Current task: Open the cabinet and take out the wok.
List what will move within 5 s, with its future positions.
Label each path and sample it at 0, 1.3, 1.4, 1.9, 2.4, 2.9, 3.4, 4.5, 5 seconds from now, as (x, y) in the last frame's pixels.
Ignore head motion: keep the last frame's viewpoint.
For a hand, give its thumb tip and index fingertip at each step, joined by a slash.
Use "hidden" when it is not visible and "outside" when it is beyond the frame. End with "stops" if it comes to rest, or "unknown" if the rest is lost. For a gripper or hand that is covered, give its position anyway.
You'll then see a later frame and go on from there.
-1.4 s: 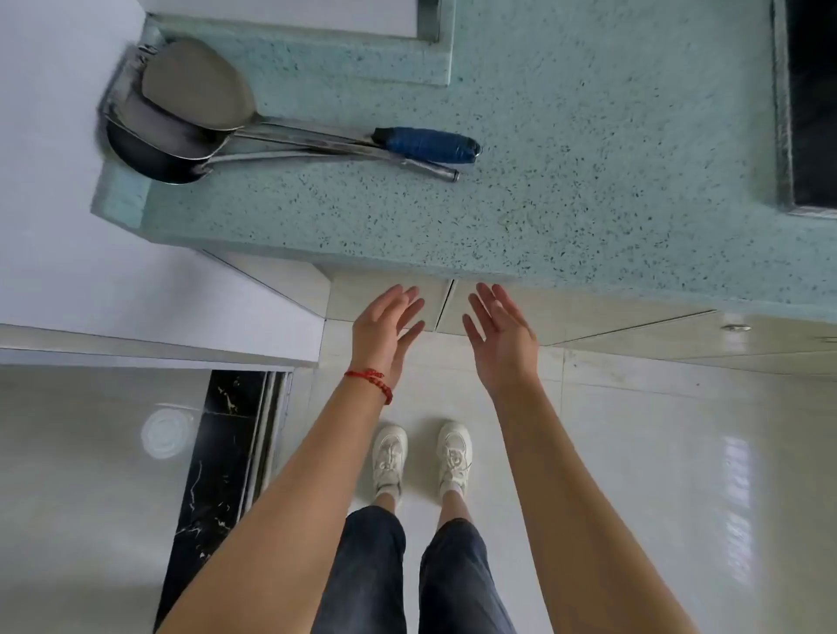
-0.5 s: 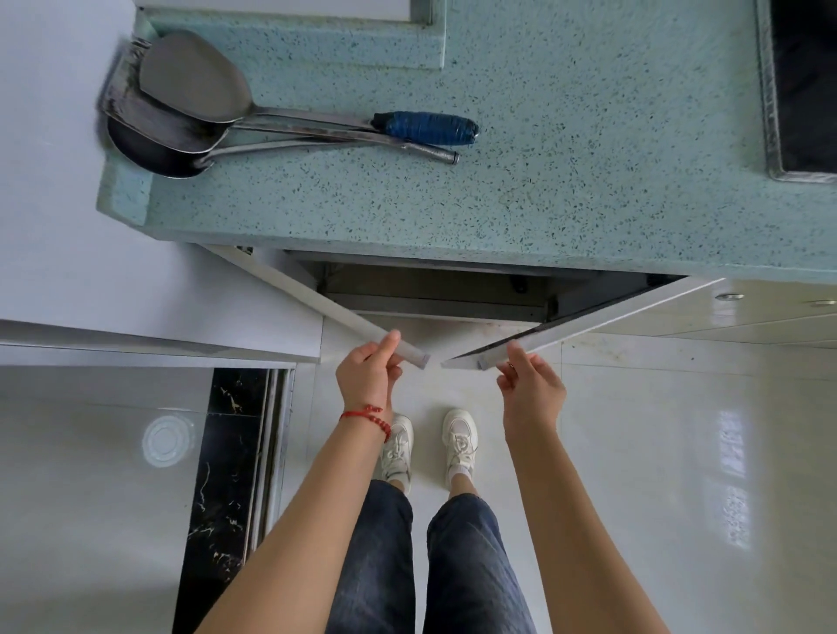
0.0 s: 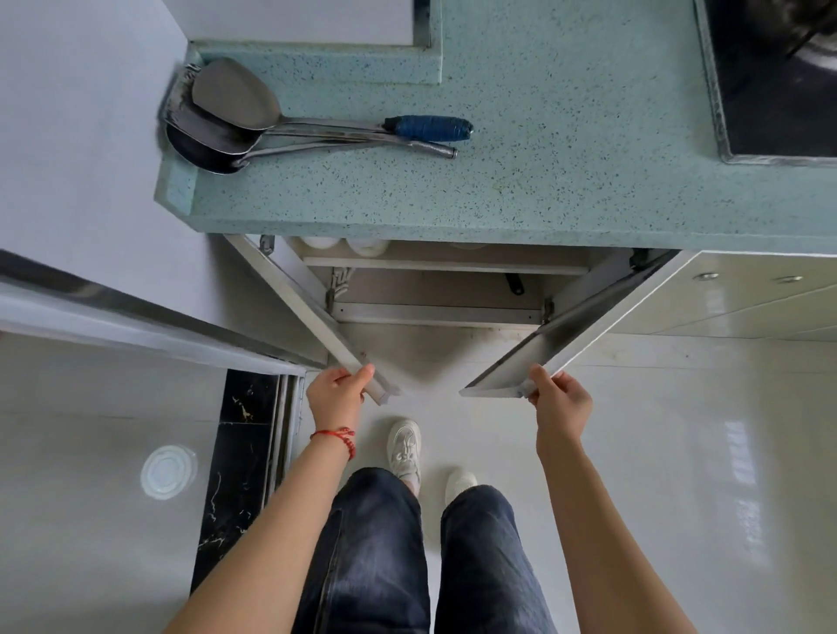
cabinet door with silver lining: (311, 318) (256, 397) (242, 402) (243, 356) stops
cabinet door with silver lining: (582, 327) (661, 420) (678, 425) (637, 369) stops
black wok with long handle: (507, 271) (507, 271) (507, 271) (507, 271) (507, 271) (507, 271) (478, 266) (481, 278) (484, 295)
left hand: (370, 365)/(363, 377) (358, 492)/(338, 457) (372, 494)/(354, 455) (425, 422)/(399, 409) (442, 340)/(428, 326) (453, 313)/(442, 298) (455, 318)/(445, 304) (493, 307)/(490, 309) (491, 336)/(492, 336)
right hand: (529, 370)/(529, 384) (573, 510)/(598, 478) (558, 503)/(582, 466) (569, 425)/(583, 394) (526, 350)/(536, 344) (505, 300)/(516, 293) (496, 293)/(501, 293) (484, 317)/(483, 323) (484, 344)/(484, 351)

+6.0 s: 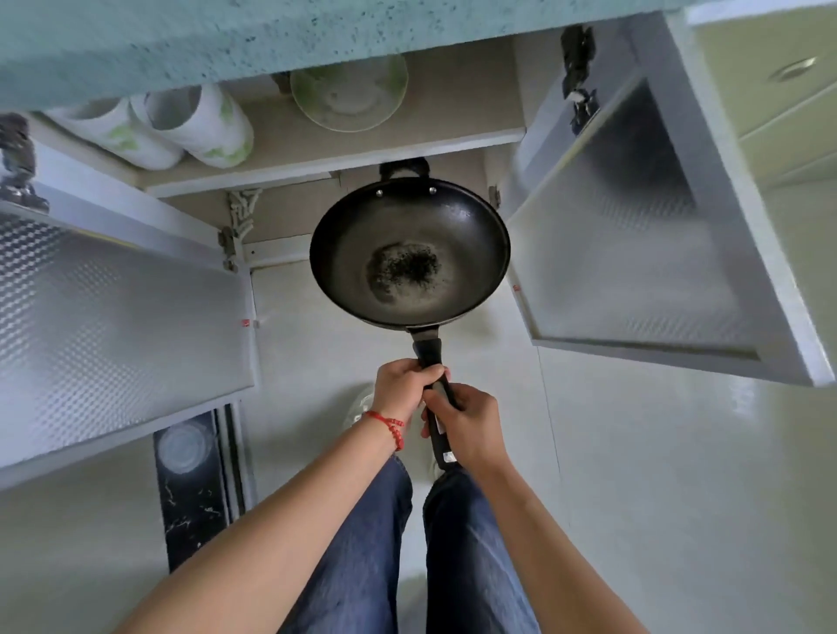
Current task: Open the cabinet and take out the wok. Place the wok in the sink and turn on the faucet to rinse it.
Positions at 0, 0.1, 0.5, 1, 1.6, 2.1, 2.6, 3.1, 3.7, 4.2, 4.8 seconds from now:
black wok with long handle: (409, 254) (417, 268) (452, 365) outside outside hidden hidden hidden hidden hidden hidden
left hand: (442, 371)/(451, 374) (439, 391)/(446, 394) (420, 468)/(426, 478) (438, 620)/outside outside outside outside outside unknown
right hand: (429, 393)/(428, 414) (426, 414)/(422, 434) (393, 493)/(381, 515) outside outside outside outside unknown

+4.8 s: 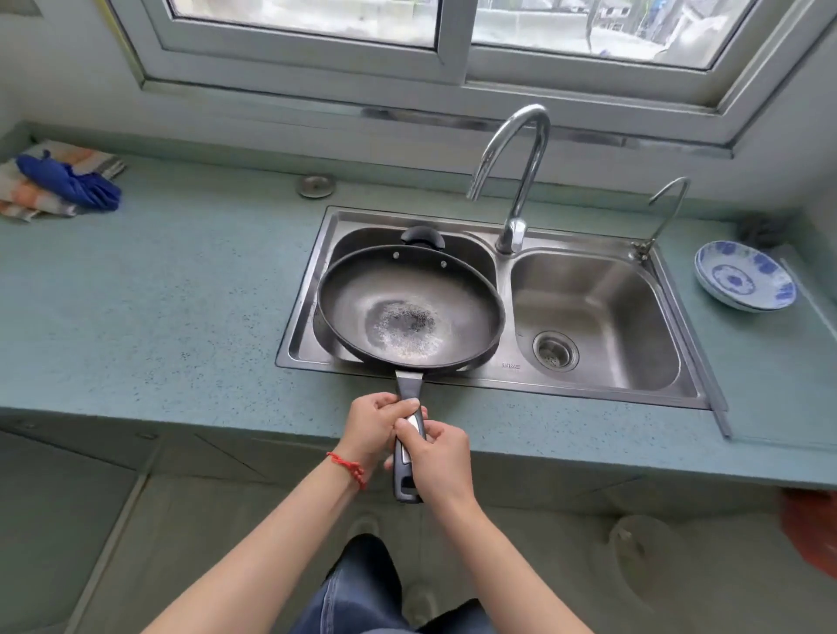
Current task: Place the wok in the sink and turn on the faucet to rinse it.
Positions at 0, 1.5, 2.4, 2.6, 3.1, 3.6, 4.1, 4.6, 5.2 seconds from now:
black wok with long handle: (411, 309) (399, 293) (425, 291) (425, 290) (423, 292) (419, 290) (402, 297) (394, 296) (402, 285)
left hand: (417, 406)/(415, 411) (387, 361)/(385, 364) (386, 363)/(380, 361) (385, 363)/(380, 361) (385, 366)/(375, 363) (390, 360)/(375, 361) (386, 362)/(384, 363) (382, 353)/(388, 373) (420, 369)/(426, 373)
right hand: (397, 423)/(397, 448) (368, 362)/(376, 376) (512, 251)/(513, 252) (514, 251)/(513, 251) (528, 248)/(528, 244) (527, 244)/(526, 243) (407, 334)/(402, 350) (351, 372)/(349, 375) (392, 378)/(391, 389)

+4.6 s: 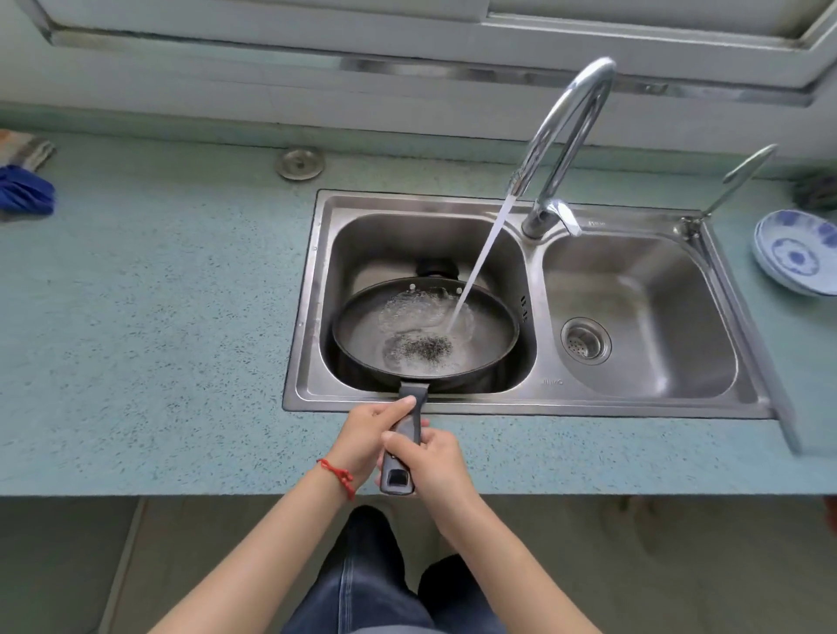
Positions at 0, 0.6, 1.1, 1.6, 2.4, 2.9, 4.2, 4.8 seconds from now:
black wok with long handle: (425, 329) (438, 323) (443, 322) (441, 320) (427, 303) (425, 296) (446, 311) (475, 320)
left hand: (414, 400)/(423, 421) (466, 425)/(472, 428) (488, 446)/(494, 447) (506, 464)/(497, 456) (490, 433)/(489, 442) (491, 429)/(500, 425) (491, 427)/(496, 424) (512, 428)/(519, 440)
right hand: (384, 440)/(383, 446) (445, 464)/(444, 476) (466, 496)/(471, 505) (481, 510)/(488, 519) (486, 514)/(476, 506) (501, 516)/(507, 514) (484, 513)/(478, 510) (500, 507)/(498, 509)

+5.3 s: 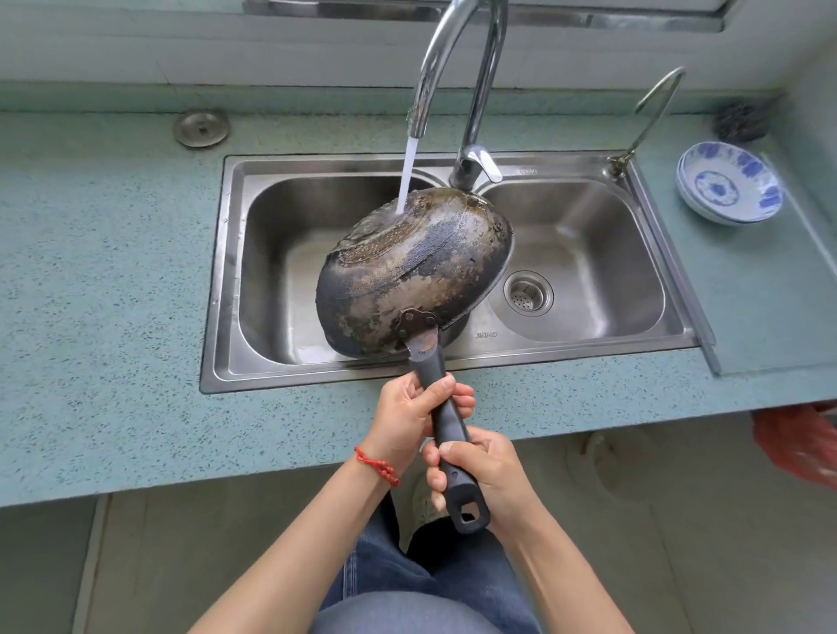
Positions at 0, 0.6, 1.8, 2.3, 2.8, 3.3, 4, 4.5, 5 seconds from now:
black wok with long handle: (413, 271) (351, 254) (403, 257) (362, 256) (345, 274) (325, 266) (295, 228) (285, 235) (290, 229)
left hand: (453, 380)/(461, 388) (414, 363)/(418, 371) (439, 373)/(444, 373) (424, 365)/(427, 371) (426, 369)/(432, 364) (425, 373)/(431, 375) (422, 371)/(440, 353) (423, 380)/(430, 380) (399, 388)/(414, 374)
right hand: (433, 452)/(432, 458) (399, 433)/(393, 433) (423, 446)/(420, 450) (410, 437)/(403, 437) (405, 445)/(399, 442) (413, 425)/(420, 443) (423, 446)/(422, 453) (423, 469)/(407, 452) (409, 470)/(403, 467)

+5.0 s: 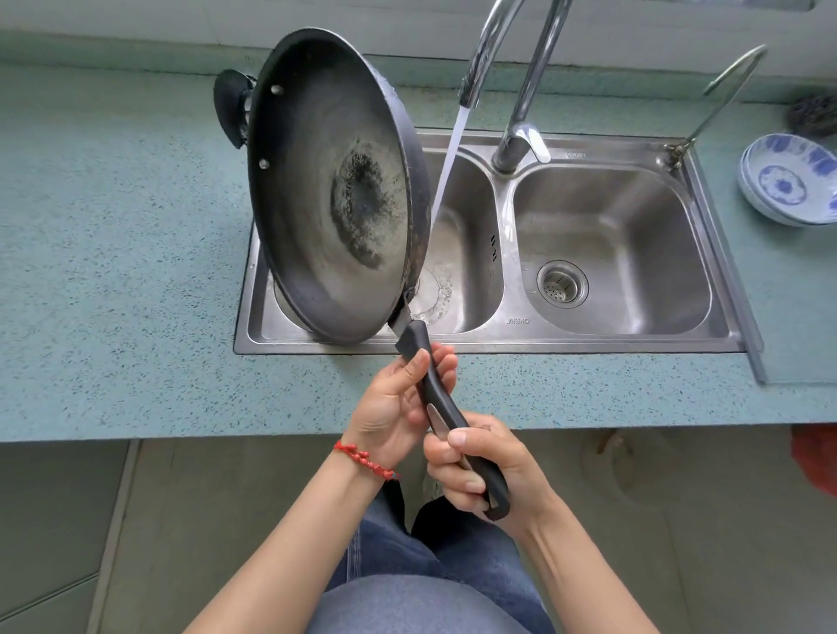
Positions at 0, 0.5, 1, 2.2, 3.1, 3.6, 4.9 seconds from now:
black wok with long handle: (340, 190) (308, 186) (356, 207) (401, 261) (395, 262) (398, 258) (410, 250)
left hand: (438, 359)/(449, 350) (428, 346)/(441, 355) (429, 345)/(433, 355) (428, 372)/(442, 385) (418, 340)/(432, 357) (428, 358)/(427, 361) (428, 355)/(430, 352)
right hand: (442, 442)/(434, 439) (439, 424)/(428, 439) (414, 424)/(414, 427) (410, 429)/(404, 452) (397, 371)/(406, 402) (415, 360)/(422, 385) (523, 167)/(516, 173)

